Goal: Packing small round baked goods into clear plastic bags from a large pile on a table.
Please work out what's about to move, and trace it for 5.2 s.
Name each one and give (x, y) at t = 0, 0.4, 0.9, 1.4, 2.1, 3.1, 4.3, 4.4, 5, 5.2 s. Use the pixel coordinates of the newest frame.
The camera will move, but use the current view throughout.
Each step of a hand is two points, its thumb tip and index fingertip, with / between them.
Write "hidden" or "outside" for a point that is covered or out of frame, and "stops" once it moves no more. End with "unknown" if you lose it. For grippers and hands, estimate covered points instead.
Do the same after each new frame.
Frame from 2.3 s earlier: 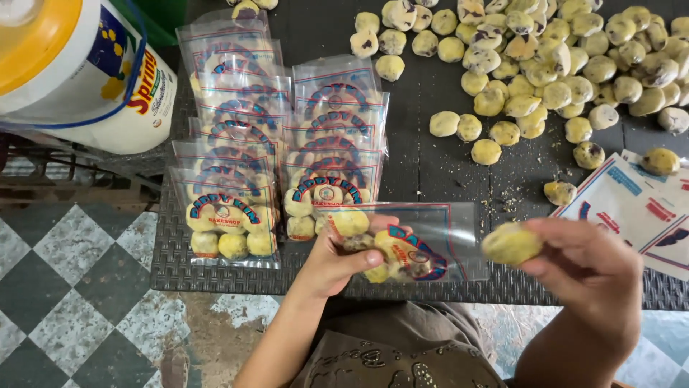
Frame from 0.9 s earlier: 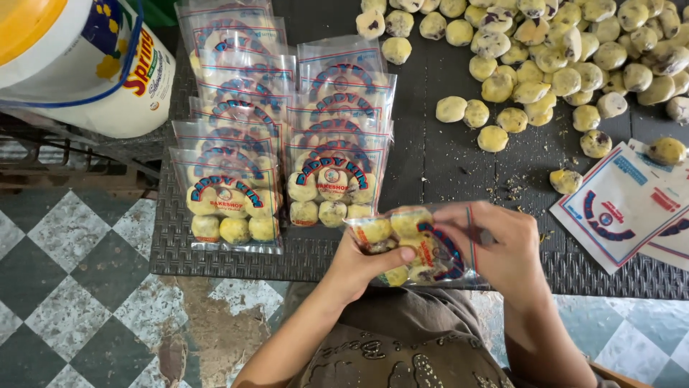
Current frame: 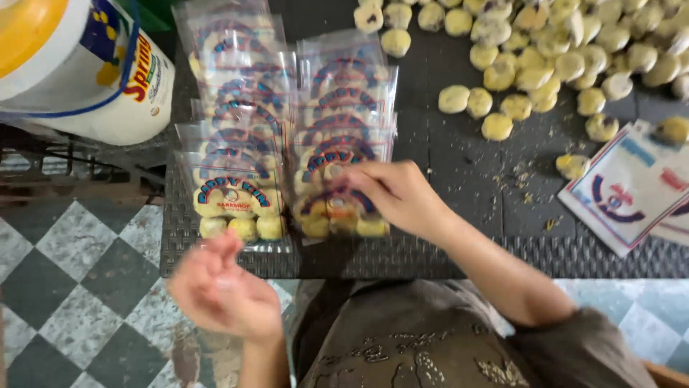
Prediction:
clear printed plastic bag: (624, 189) (624, 189) (624, 189) (624, 189) (638, 183) (679, 219) (487, 206) (488, 194) (503, 234) (489, 261)
left hand: (219, 279)/(209, 268) (385, 236)/(378, 199) (385, 245)/(374, 220) (461, 267)/(473, 250) (478, 253)/(507, 251) (533, 254)/(534, 227) (471, 205)/(489, 194) (464, 199)/(488, 178) (485, 250)/(523, 231) (475, 255)/(509, 238)
right hand: (351, 177)/(336, 175) (597, 129)/(557, 121) (665, 150)/(663, 146) (620, 201)/(652, 212) (593, 203)/(608, 215) (687, 214)/(651, 238) (524, 242)/(516, 221) (511, 289)/(514, 202) (532, 204)/(529, 212) (530, 207)/(531, 214)

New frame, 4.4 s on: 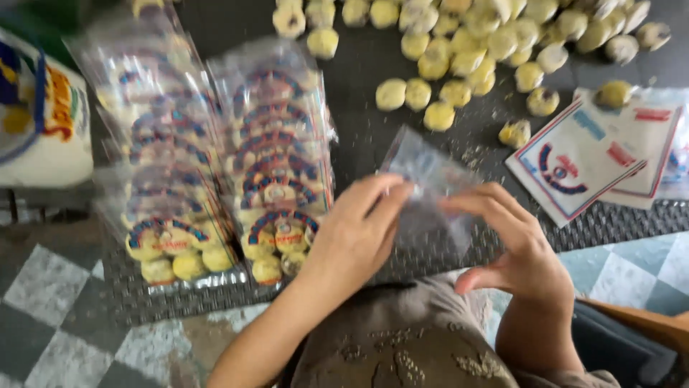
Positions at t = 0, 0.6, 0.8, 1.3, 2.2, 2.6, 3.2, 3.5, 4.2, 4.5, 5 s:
clear printed plastic bag: (425, 196) (443, 234) (432, 264) (418, 276) (418, 142) (428, 110) (471, 171) (451, 178) (379, 115) (380, 126) (445, 214)
round pale yellow pastry: (391, 94) (391, 94) (391, 94) (391, 94) (494, 103) (457, 145) (414, 195) (373, 189) (312, 166) (322, 168) (370, 214)
round yellow pastry: (438, 116) (438, 116) (438, 116) (438, 116) (438, 116) (438, 116) (438, 116) (438, 116) (458, 138) (470, 151) (387, 205)
left hand: (397, 209)/(415, 186) (419, 263)/(450, 240) (402, 274)/(432, 253) (383, 269)/(424, 263) (395, 155)/(432, 121) (470, 194)/(514, 181) (409, 227)/(408, 176) (395, 215)/(383, 173) (313, 172)/(293, 151) (339, 173)/(314, 143) (394, 234)/(386, 197)
right hand: (447, 300)/(445, 206) (460, 208)/(460, 215) (463, 208)/(466, 213) (425, 180)/(423, 183) (498, 135)/(508, 66) (452, 139)/(481, 91) (425, 218)/(422, 181) (389, 214)/(409, 197) (439, 135)/(452, 106) (478, 160)/(481, 125) (387, 212)/(380, 185)

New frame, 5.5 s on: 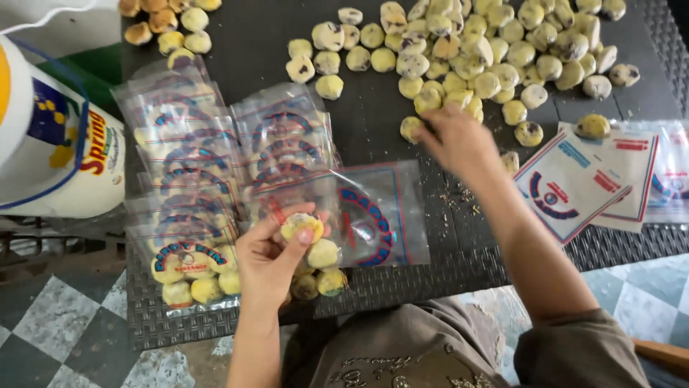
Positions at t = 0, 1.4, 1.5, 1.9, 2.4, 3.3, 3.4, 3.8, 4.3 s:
clear printed plastic bag: (342, 216) (396, 241) (391, 241) (404, 251) (398, 263) (355, 195) (358, 190) (377, 201) (402, 245)
round pale yellow pastry: (323, 254) (369, 272) (367, 270) (369, 277) (375, 283) (352, 251) (353, 245) (364, 251) (367, 280)
round yellow pastry: (303, 227) (352, 243) (349, 243) (352, 249) (341, 241) (323, 226) (325, 222) (343, 222) (358, 251)
round yellow speckled pastry: (412, 129) (382, 215) (375, 217) (371, 228) (358, 237) (295, 200) (298, 198) (325, 194) (354, 220)
round yellow pastry: hidden (455, 102) (455, 102) (455, 102) (455, 102) (462, 97) (459, 92) (436, 192) (395, 269)
left hand: (315, 229)/(312, 205) (381, 234)/(376, 218) (381, 232)/(376, 215) (396, 243)/(387, 229) (391, 255)/(393, 253) (330, 233)/(328, 204) (331, 227)/(327, 185) (353, 230)/(354, 184) (380, 266)/(384, 213)
right hand: (416, 130)/(424, 118) (389, 234)/(399, 209) (383, 234)/(389, 206) (403, 265)/(394, 241) (401, 278)/(377, 234) (457, 105)/(467, 95) (458, 101)/(468, 91) (452, 195)/(434, 186) (421, 278)/(379, 236)

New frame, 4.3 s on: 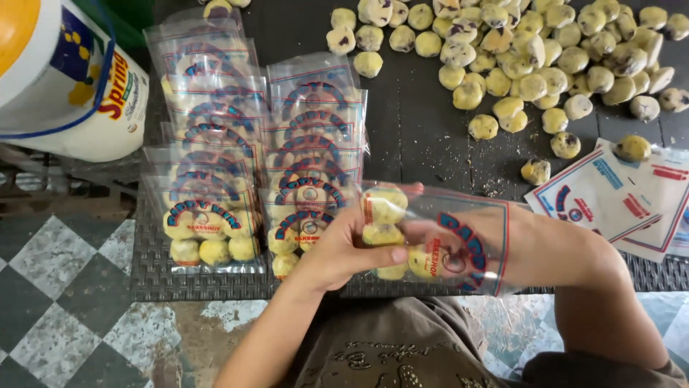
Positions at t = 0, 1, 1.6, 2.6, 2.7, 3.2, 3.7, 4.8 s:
clear printed plastic bag: (433, 237) (390, 193) (424, 227) (394, 212) (393, 207) (431, 251) (389, 186) (407, 217)
round pale yellow pastry: (391, 267) (366, 243) (393, 264) (371, 254) (373, 251) (395, 279) (372, 239) (383, 257)
round yellow pastry: (382, 236) (345, 216) (381, 234) hidden hidden hidden (351, 219) hidden
round yellow speckled pastry: (384, 204) (330, 189) (378, 202) (332, 211) (334, 205) (376, 235) (322, 186) (354, 213)
round yellow pastry: (424, 261) (398, 226) (430, 255) (403, 241) (406, 236) (432, 276) (404, 221) (416, 245)
round yellow pastry: (508, 108) (508, 103) (454, 214) (392, 216) (395, 211) (433, 251) (386, 194) (408, 222)
round yellow pastry with browned base: (483, 127) (483, 127) (483, 127) (479, 142) (489, 144) (439, 206) (422, 245) (553, 199)
left hand: (408, 256)/(416, 202) (368, 219)/(370, 185) (407, 242)/(417, 204) (379, 227)/(379, 199) (379, 221)/(380, 195) (426, 259)/(426, 224) (366, 191)/(367, 163) (394, 231)/(398, 202)
right hand: (446, 274)/(410, 224) (489, 115)/(510, 100) (481, 226)/(465, 195) (472, 155)/(489, 134) (476, 155)/(499, 131) (488, 207)/(487, 197) (432, 224)/(442, 195) (570, 206)/(576, 186)

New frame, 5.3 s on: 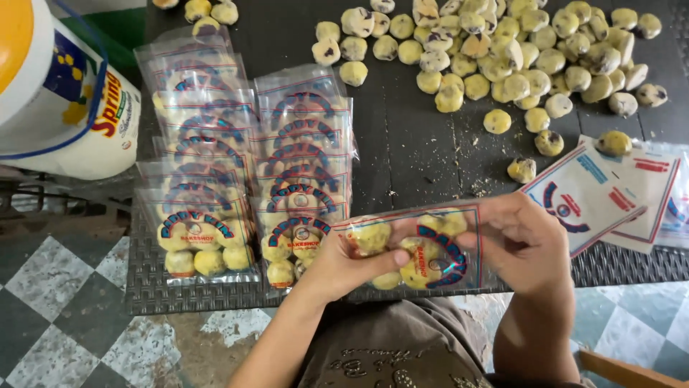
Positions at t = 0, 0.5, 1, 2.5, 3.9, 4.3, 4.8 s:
clear printed bag of pastries: (298, 235) (298, 235) (298, 235) (298, 235) (309, 262) (318, 223) (311, 205)
clear printed plastic bag: (415, 248) (399, 232) (296, 274) (314, 220) (325, 263) (325, 240) (314, 229)
round pale yellow pastry: (384, 279) (382, 269) (323, 321) (341, 251) hidden (349, 258) (344, 254)
round yellow pastry: hidden hidden (291, 327) (313, 254) hidden hidden hidden
round yellow speckled pastry: (368, 237) (336, 238) (256, 323) hidden hidden hidden hidden
round yellow pastry: (420, 273) (410, 254) (325, 292) (341, 225) hidden hidden hidden
round yellow pastry: (420, 251) (393, 236) (295, 291) (312, 226) hidden hidden hidden
round yellow pastry with browned base: (444, 223) (373, 214) (260, 290) (281, 228) hidden hidden hidden
clear printed bag of pastries: (301, 200) (301, 200) (301, 200) (301, 200) (300, 254) (311, 202) (310, 183)
left hand: (404, 260)/(409, 226) (382, 250)/(376, 216) (269, 313)/(227, 277) (327, 261)/(299, 230) (319, 296)/(234, 238) (342, 279)/(302, 252) (330, 266)/(323, 235)
right hand: (460, 238)/(469, 218) (615, 237)/(554, 150) (314, 270)/(318, 268) (333, 189)/(344, 142) (331, 298)/(337, 232) (333, 245)/(361, 174) (373, 194)/(372, 151)

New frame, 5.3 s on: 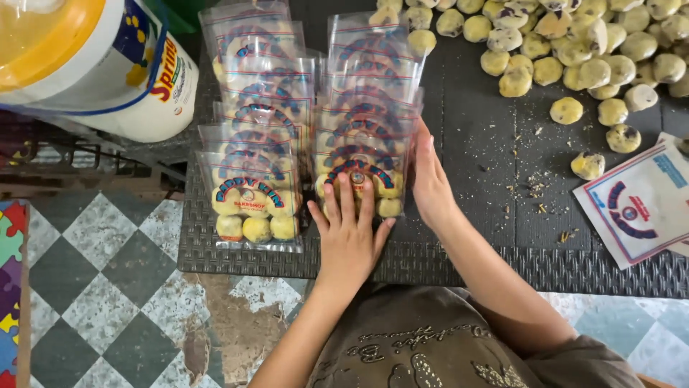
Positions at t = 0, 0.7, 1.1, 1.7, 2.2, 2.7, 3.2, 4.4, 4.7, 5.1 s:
clear printed plastic bag: (360, 180) (361, 216) (368, 230) (360, 219) (360, 219) (360, 219) (349, 192) (349, 222) stops
clear printed plastic bag: (641, 205) (641, 205) (641, 205) (641, 205) (641, 205) (641, 205) (641, 205) (635, 202) (634, 201) (575, 226)
round pale yellow pastry: (390, 207) (392, 244) (391, 246) (390, 249) (390, 249) (390, 249) (378, 217) (379, 249) stops
round yellow pastry: hidden (366, 248) hidden hidden hidden hidden (351, 219) (353, 252) stops
round yellow speckled pastry: hidden (341, 249) (338, 249) (333, 250) (333, 250) (333, 250) (321, 221) (326, 253) stops
left hand: (395, 219)/(370, 181) (359, 264)/(377, 245) (420, 275)/(436, 262) (393, 298)/(385, 252) (395, 294)/(386, 250) (395, 292)/(386, 250) (384, 260)/(375, 224) (384, 277)/(389, 276) (383, 285)/(389, 284) (467, 291)/(465, 254)
right hand: (429, 140)/(413, 107) (663, 137)/(665, 83) (599, 193)/(629, 218) (502, 198)/(493, 194) (392, 189)/(394, 194) (389, 181)/(396, 182) (414, 158)/(417, 131) (612, 223)/(631, 239) (640, 216)/(639, 236) (584, 242)/(571, 243)

